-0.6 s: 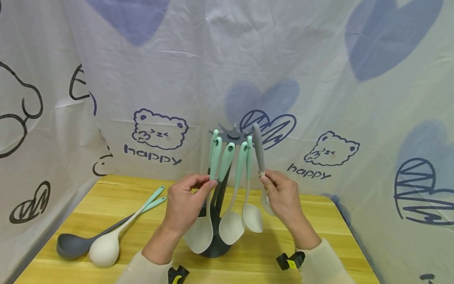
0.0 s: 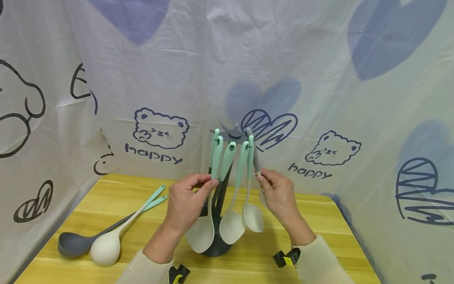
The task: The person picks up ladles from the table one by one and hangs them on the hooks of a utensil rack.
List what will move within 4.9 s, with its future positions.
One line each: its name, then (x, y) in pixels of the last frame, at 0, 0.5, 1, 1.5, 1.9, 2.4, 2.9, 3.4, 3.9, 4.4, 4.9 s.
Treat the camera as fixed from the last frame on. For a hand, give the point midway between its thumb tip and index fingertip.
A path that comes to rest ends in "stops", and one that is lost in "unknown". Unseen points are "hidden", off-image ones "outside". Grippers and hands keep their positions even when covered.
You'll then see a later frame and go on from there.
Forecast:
white ladle with gray handle: (258, 172) (255, 173) (252, 173) (246, 175) (245, 175) (242, 177) (234, 173) stops
left hand: (216, 180) (217, 179) (217, 179) (217, 179) (217, 179) (217, 179) (217, 180) (216, 183) (213, 187) (202, 190) (198, 192)
right hand: (254, 172) (249, 175) (247, 171) (241, 171) (241, 174) (241, 175) (248, 173) (250, 182) (225, 192) (221, 191) (221, 191)

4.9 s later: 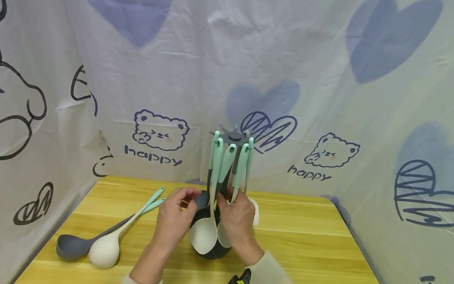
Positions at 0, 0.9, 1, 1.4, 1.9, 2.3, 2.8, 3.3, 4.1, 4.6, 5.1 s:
left hand: (198, 194) (211, 180) (211, 182) (213, 186) (214, 188) (213, 189) (217, 192) (218, 195) stops
right hand: (221, 193) (221, 193) (221, 191) (221, 193) (222, 193) (222, 191) (225, 193) (226, 193) (246, 180) stops

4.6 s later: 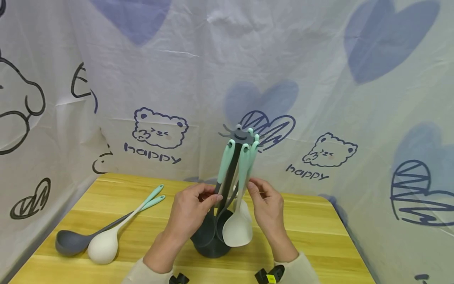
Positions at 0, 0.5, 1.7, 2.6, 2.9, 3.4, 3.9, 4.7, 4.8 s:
white ladle with mint handle: (126, 222) (126, 222) (126, 220) (128, 220) (129, 220) (135, 209) (152, 192) (178, 177) (182, 177)
left hand: (219, 193) (218, 193) (137, 211) (136, 208) (140, 205) (142, 200) (154, 192) (182, 174) (185, 174)

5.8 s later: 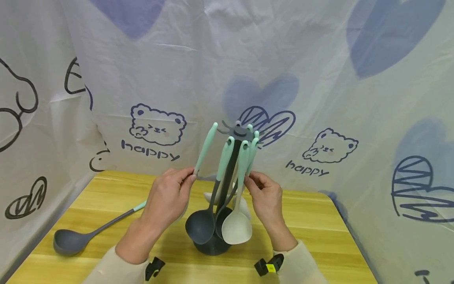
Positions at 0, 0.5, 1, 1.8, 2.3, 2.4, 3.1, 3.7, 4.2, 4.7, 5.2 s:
white ladle with mint handle: (194, 176) (194, 174) (197, 174) (203, 174) (206, 176) stops
dark gray ladle with mint handle: (109, 224) (109, 224) (109, 224) (109, 224) (109, 224) (109, 224) (109, 224) (109, 224) (111, 222) (111, 221) (124, 206)
left hand: (197, 172) (197, 170) (199, 170) (205, 171) (208, 173) (208, 174) (199, 174) (145, 193) (125, 210) (121, 213) unknown

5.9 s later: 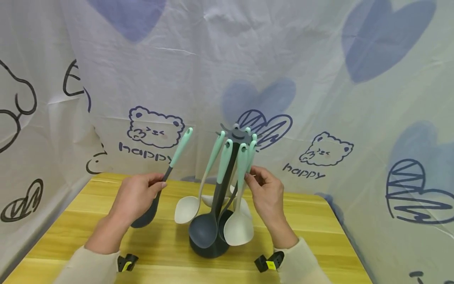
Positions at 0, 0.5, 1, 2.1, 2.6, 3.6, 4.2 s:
dark gray ladle with mint handle: (163, 181) (185, 169) (190, 167) (197, 167) (199, 168) (206, 170) (206, 170)
left hand: (167, 179) (186, 170) (191, 167) (197, 167) (199, 167) (205, 173) (204, 173)

